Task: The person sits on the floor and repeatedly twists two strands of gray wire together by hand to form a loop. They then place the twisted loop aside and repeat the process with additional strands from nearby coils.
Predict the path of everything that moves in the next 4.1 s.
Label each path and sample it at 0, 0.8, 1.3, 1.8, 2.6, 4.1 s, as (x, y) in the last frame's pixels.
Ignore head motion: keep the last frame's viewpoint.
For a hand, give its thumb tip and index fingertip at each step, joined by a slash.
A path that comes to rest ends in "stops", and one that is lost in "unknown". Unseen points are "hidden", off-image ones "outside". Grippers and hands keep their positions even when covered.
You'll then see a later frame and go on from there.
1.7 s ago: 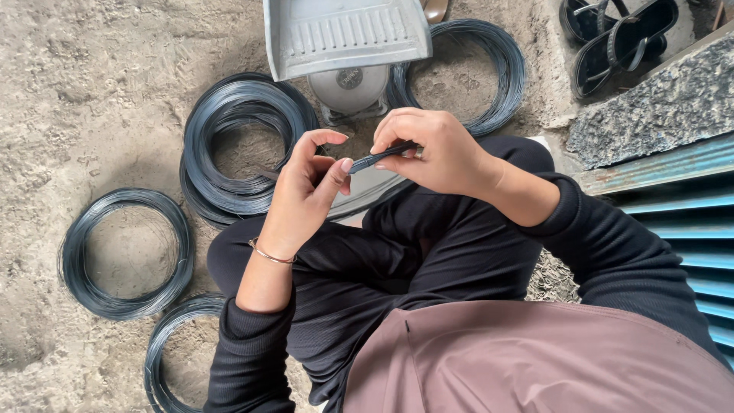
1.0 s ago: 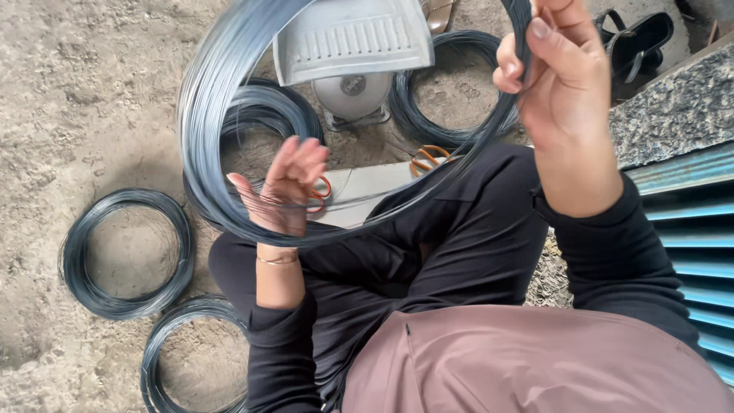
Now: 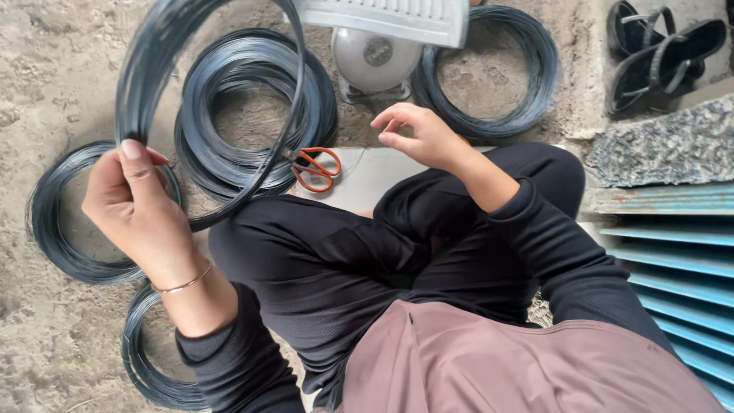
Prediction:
gray wire coil: (212, 98) (150, 68) (153, 71) (198, 77) (274, 97) (261, 91)
red-handled scissors: (305, 165) (305, 165) (301, 161) (331, 168) (359, 139) (311, 133)
left hand: (124, 145)/(165, 169) (137, 139)/(170, 144) (149, 131)/(177, 134) (244, 115)/(238, 126) (287, 150)/(284, 151) (251, 135)/(250, 114)
right hand: (382, 134)/(377, 127) (339, 127)/(333, 132) (319, 167)/(317, 150) (361, 178)/(338, 155) (367, 169)/(370, 132) (308, 121)/(314, 154)

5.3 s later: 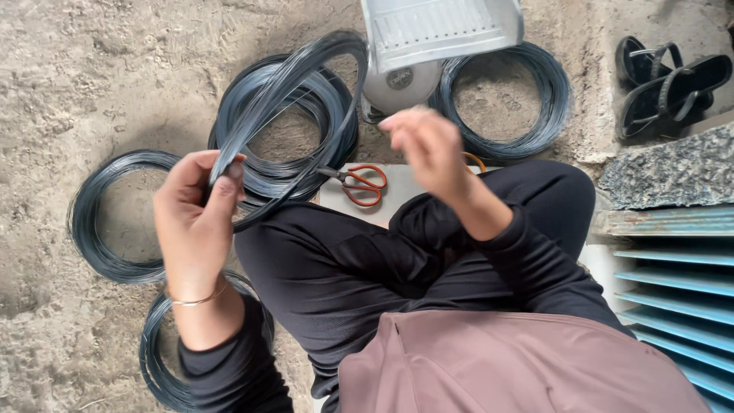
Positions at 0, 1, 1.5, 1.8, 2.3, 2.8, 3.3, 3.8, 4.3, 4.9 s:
gray wire coil: (289, 132) (398, 149) (462, 154) (456, 125) (472, 168) (464, 193) (450, 194) (458, 192) (442, 172) (437, 183)
left hand: (236, 168)/(240, 158) (343, 151)/(358, 129) (434, 120)/(415, 148) (381, 74)/(374, 122) (444, 137)/(430, 170) (446, 173)/(438, 186) (452, 186)/(438, 205) (448, 191)/(433, 189) (433, 162)/(422, 175) (428, 161)/(428, 152)
right hand: (399, 129)/(383, 139) (438, 80)/(419, 71) (473, 110)/(497, 102) (533, 71)/(533, 20) (501, 118)/(517, 128) (447, 183)/(449, 187) (451, 183)/(479, 183) (429, 158)/(422, 158) (434, 150)/(438, 130) (440, 140)/(422, 152)

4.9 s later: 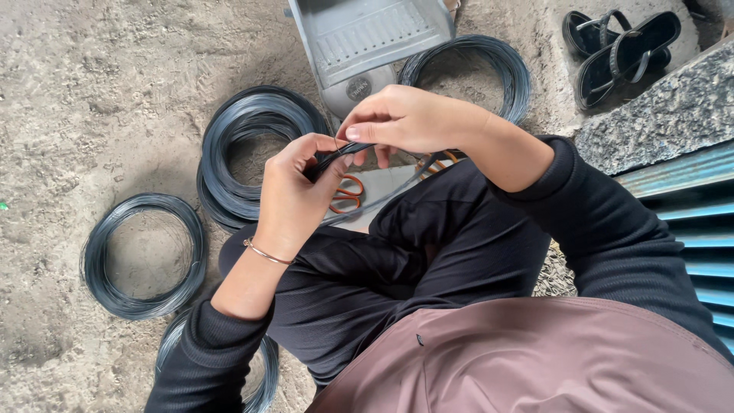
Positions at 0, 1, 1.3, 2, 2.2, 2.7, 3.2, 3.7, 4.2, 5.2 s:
gray wire coil: (358, 174) (361, 164) (363, 168) (358, 169) (360, 166) (361, 174) (359, 157) (376, 147) (372, 164) (385, 170)
left hand: (344, 156)/(342, 148) (347, 157)/(335, 160) (339, 150)/(332, 159) (349, 159)/(341, 153) (359, 162)/(349, 154) (362, 176)/(347, 149) (346, 152)/(346, 148) (344, 151)/(353, 145) (356, 167)/(362, 148) (376, 178)/(381, 164)
right hand: (349, 135)/(340, 149) (349, 136)/(323, 92) (344, 127)/(345, 148) (348, 135)/(375, 150) (352, 141)/(375, 149) (347, 113)/(369, 118) (362, 108)/(353, 112) (379, 192)/(379, 188) (393, 167)/(412, 165) (344, 135)/(359, 137)

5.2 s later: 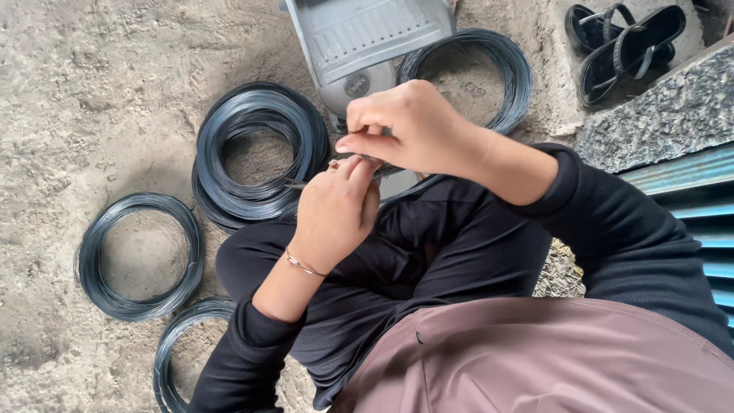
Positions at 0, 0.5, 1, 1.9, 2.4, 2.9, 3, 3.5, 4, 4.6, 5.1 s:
gray wire coil: (384, 174) (375, 178) (383, 178) (382, 187) (380, 186) (381, 193) (381, 191) (377, 187) (378, 185) (393, 181) (388, 181)
left hand: (374, 182)/(380, 167) (363, 166)/(356, 155) (366, 170)/(371, 158) (349, 161)/(358, 195) (362, 168)/(370, 187) (363, 166)/(368, 176) (360, 166)/(365, 175) (370, 175)/(362, 167) (369, 175)/(369, 200) (378, 172)/(374, 197) (387, 187)/(383, 155)
right hand: (341, 139)/(357, 142) (383, 152)/(364, 131) (390, 156)/(373, 146) (401, 160)/(361, 164) (398, 171)/(370, 183) (373, 195)/(377, 202) (373, 192)/(372, 198) (371, 193)/(390, 180) (380, 190)/(366, 161) (389, 152)/(398, 158) (381, 156)/(385, 161)

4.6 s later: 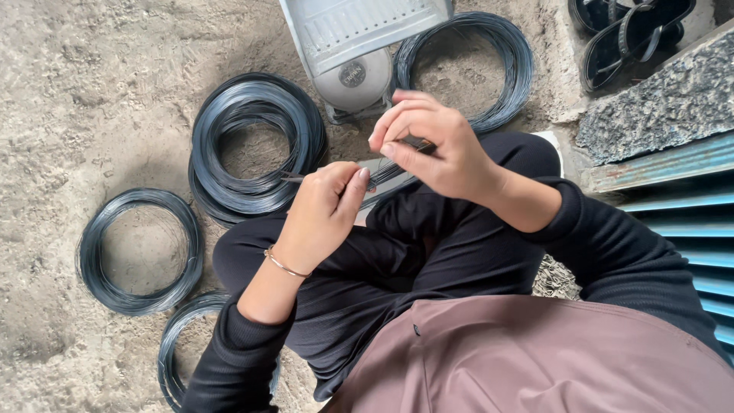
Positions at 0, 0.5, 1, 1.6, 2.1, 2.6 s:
gray wire coil: (384, 178) (380, 177) (356, 166) (369, 185) stops
left hand: (368, 169)/(365, 194) (378, 184)/(372, 152) (330, 160)/(338, 177) (350, 187)/(365, 184) (355, 181)/(353, 159) (353, 178)/(358, 165)
right hand: (378, 148)/(388, 154) (372, 152)/(376, 157) (357, 185)/(339, 175) (360, 155)/(357, 155) (359, 145)/(358, 155) (366, 168)/(360, 154)

